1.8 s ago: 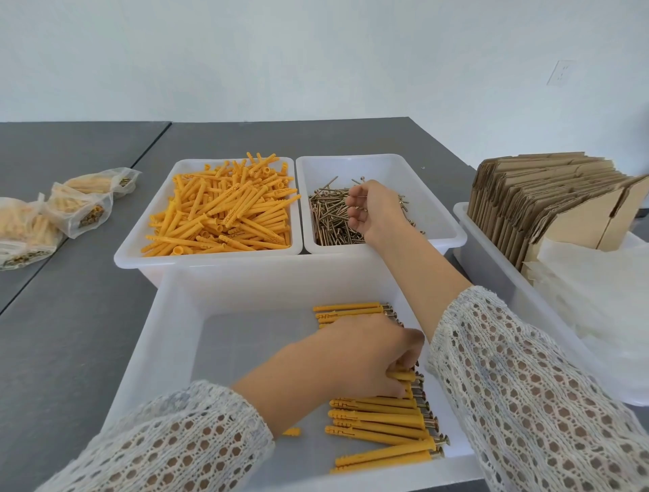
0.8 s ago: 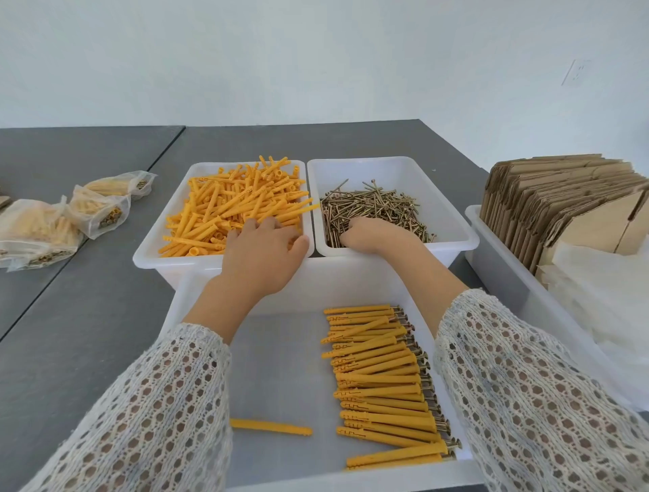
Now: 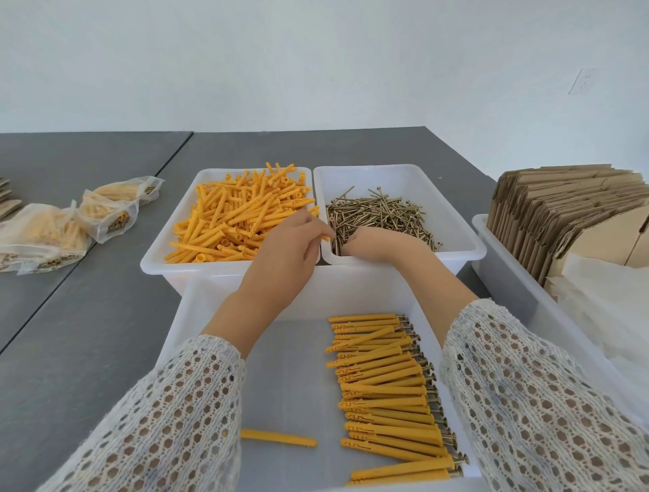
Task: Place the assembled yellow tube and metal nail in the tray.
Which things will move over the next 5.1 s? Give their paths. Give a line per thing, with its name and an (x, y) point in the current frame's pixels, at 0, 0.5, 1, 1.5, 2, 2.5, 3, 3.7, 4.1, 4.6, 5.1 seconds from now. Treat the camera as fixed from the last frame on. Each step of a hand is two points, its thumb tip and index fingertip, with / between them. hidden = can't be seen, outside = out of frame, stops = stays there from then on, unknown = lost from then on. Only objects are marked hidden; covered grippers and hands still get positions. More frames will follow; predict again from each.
yellow plastic tube: (327, 238) (338, 245) (309, 220) (323, 226) (314, 218) (370, 243) hidden hidden hidden hidden hidden
metal nail: hidden hidden (373, 212) (360, 214) (341, 208) (386, 231) hidden hidden hidden hidden hidden
metal nail: hidden hidden hidden hidden hidden hidden hidden hidden hidden (357, 191) (332, 208)
left hand: (312, 238)/(330, 234) (336, 244)/(336, 245) (311, 223)/(312, 226) (302, 225)/(310, 209) (295, 223)/(306, 222) (363, 256)/(356, 257) (377, 301)/(362, 303) (295, 242)/(291, 243) (293, 228)/(299, 242) (305, 222)/(299, 239) (304, 223)/(298, 245)
right hand: (341, 250)/(352, 254) (363, 227)/(370, 238) (366, 223)/(365, 204) (369, 205)/(388, 188) (347, 199)/(363, 191) (409, 188)/(378, 194) (375, 210)/(362, 211) (358, 245)/(365, 253) (366, 220)/(360, 227) (350, 195)/(372, 172) (331, 200)/(338, 196)

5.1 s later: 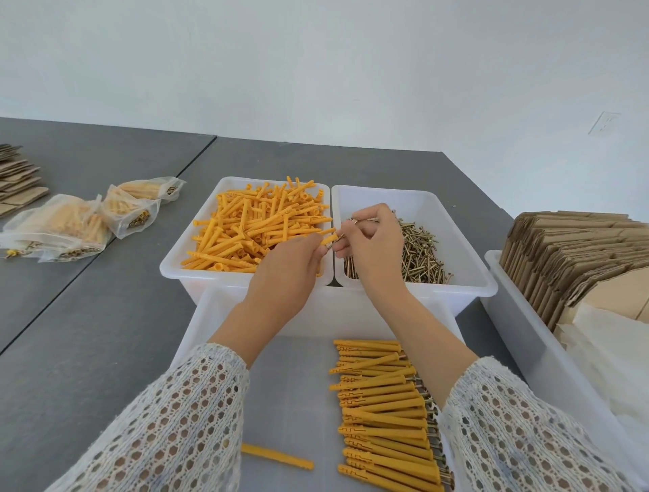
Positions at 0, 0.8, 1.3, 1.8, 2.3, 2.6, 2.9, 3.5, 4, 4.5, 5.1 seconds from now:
yellow plastic tube: (329, 240) (326, 240) (346, 236) hidden hidden hidden hidden hidden hidden hidden hidden
metal nail: (350, 231) (365, 223) (362, 225) hidden hidden hidden hidden hidden hidden hidden hidden
yellow plastic tube: hidden hidden hidden hidden hidden hidden hidden hidden (313, 259) (321, 250) (325, 236)
left hand: (321, 243)/(313, 263) (319, 243)/(312, 264) (342, 243)/(340, 249) (375, 343)/(374, 345) (380, 340)/(384, 342) (374, 359)/(377, 348) (358, 259)/(357, 263) (327, 264)/(313, 279) (319, 264)/(319, 252) (318, 258)/(332, 238) (315, 237)/(321, 233)
right hand: (349, 223)/(357, 220) (390, 210)/(393, 208) (403, 214)/(384, 217) (398, 236)/(389, 229) (392, 237)/(380, 231) (392, 238)/(380, 232) (382, 244)/(380, 254) (372, 266)/(377, 275) (387, 232)/(379, 224) (372, 258)/(359, 257) (358, 233)/(360, 242)

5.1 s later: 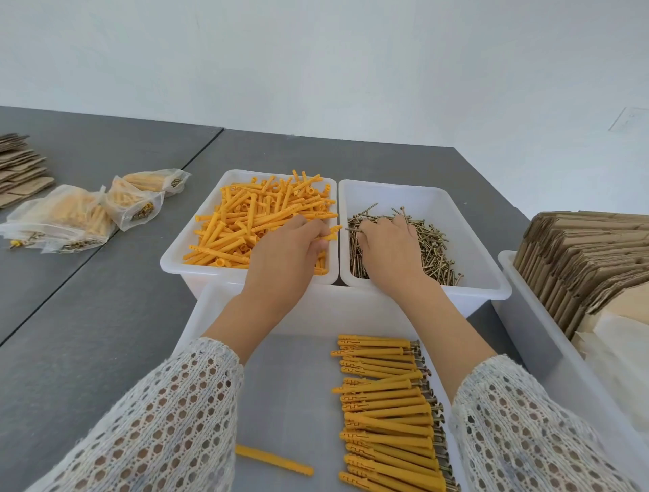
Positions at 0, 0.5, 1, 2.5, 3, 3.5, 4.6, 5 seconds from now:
left hand: (320, 233)/(327, 230) (326, 235)/(331, 231) (327, 236)/(331, 230) (409, 331)/(393, 326) (369, 358)/(329, 351) (371, 350)/(338, 345) (294, 251)/(316, 263) (301, 260)/(313, 272)
right hand: (365, 230)/(367, 240) (364, 235)/(363, 239) (362, 235)/(352, 236) (419, 236)/(404, 227) (412, 238)/(396, 230) (409, 238)/(393, 231) (392, 258)/(387, 261) (394, 216)/(383, 213)

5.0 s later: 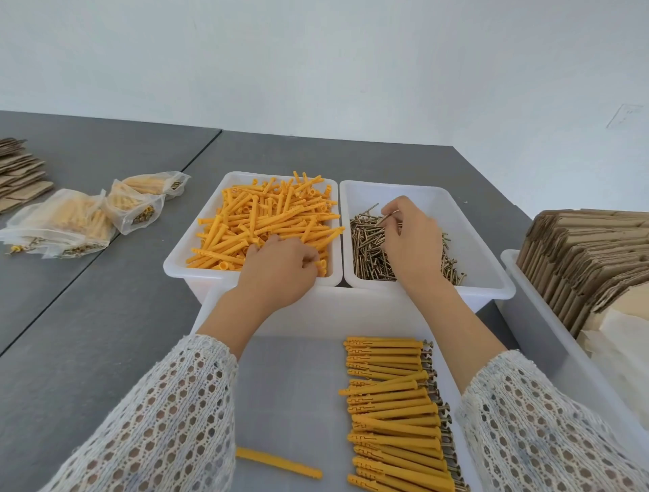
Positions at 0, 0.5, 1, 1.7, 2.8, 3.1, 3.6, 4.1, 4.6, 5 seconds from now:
yellow plastic tube: (320, 256) (330, 235) (331, 235) (364, 228) hidden hidden hidden hidden hidden hidden
metal nail: (386, 217) (359, 212) (358, 208) hidden hidden hidden hidden hidden hidden hidden
left hand: (304, 261)/(317, 273) (318, 241)/(316, 255) (318, 240)/(317, 255) (367, 230)/(360, 252) (409, 283)/(396, 293) (307, 245)/(299, 237) (311, 249)/(311, 255) (321, 239)/(325, 245) stops
right hand: (397, 217)/(386, 214) (356, 218)/(350, 218) (357, 212)/(352, 213) (412, 209)/(421, 183) (381, 253)/(385, 247) (389, 260)/(391, 252) (385, 261)/(384, 268) (411, 195)/(413, 196) (421, 192)/(418, 197) (419, 193)/(416, 198)

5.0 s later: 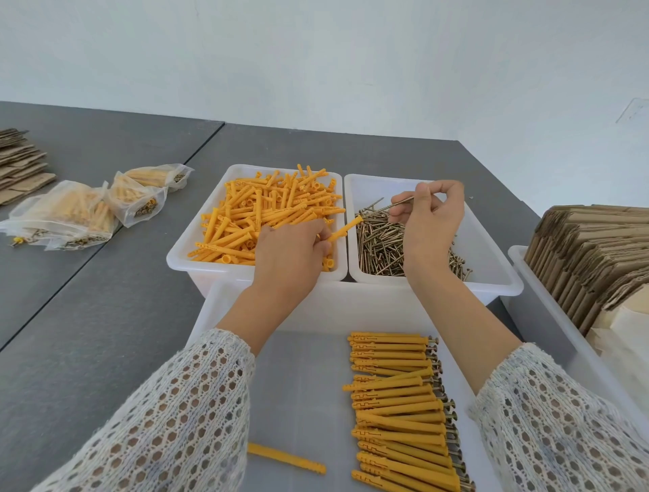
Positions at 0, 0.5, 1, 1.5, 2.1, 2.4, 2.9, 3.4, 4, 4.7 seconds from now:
yellow plastic tube: (344, 229) (360, 210) (405, 329) (414, 339) hidden hidden hidden hidden hidden hidden
metal nail: (396, 204) (381, 189) (431, 317) (433, 340) hidden hidden hidden hidden hidden hidden
yellow plastic tube: hidden hidden hidden hidden hidden hidden hidden hidden (372, 201) (415, 442)
metal nail: hidden hidden hidden hidden hidden hidden hidden (412, 203) (451, 242) (547, 407)
left hand: (323, 234)/(326, 239) (345, 226)/(346, 232) (387, 334)/(379, 332) (388, 341)/(388, 339) (317, 243)/(309, 229) (306, 251)/(310, 253) (302, 229)/(299, 249) (300, 223)/(301, 239) (346, 202)/(344, 236) (448, 419)/(446, 474)
right hand: (427, 187)/(424, 192) (412, 187)/(391, 191) (395, 233)/(386, 225) (393, 233)/(382, 227) (385, 260)/(393, 254) (398, 265)/(398, 267) (394, 267)/(399, 274) (409, 204)/(414, 221) (425, 233)/(411, 231) (566, 340)/(503, 417)

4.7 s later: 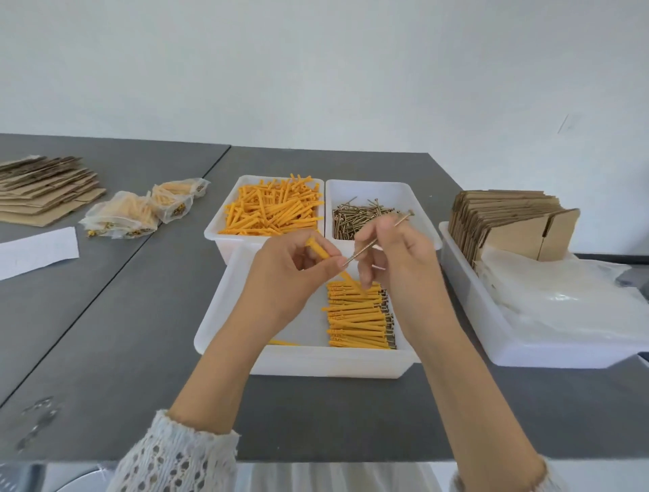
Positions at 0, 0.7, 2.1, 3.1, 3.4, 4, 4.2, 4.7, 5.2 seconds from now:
yellow plastic tube: (331, 261) (362, 263) (371, 280) hidden hidden hidden hidden hidden hidden
metal nail: (375, 240) (412, 235) (385, 281) hidden hidden hidden hidden hidden hidden
yellow plastic tube: hidden hidden hidden hidden hidden hidden hidden (309, 194) (328, 200)
metal nail: hidden hidden hidden hidden hidden hidden hidden (340, 202) (382, 200)
left hand: (346, 256)/(339, 266) (366, 263)/(348, 287) (366, 282)/(352, 283) (383, 276)/(376, 272) (304, 212)/(306, 211) (287, 229)/(292, 225) (288, 224)/(291, 205) (313, 195)/(309, 191) (319, 210)/(310, 209)
right hand: (382, 217)/(358, 243) (421, 217)/(399, 232) (401, 238)/(394, 240) (407, 247)/(395, 249) (397, 217)/(386, 219) (392, 230)/(386, 236) (398, 213)/(384, 212) (364, 190)/(369, 183) (393, 199)/(397, 195)

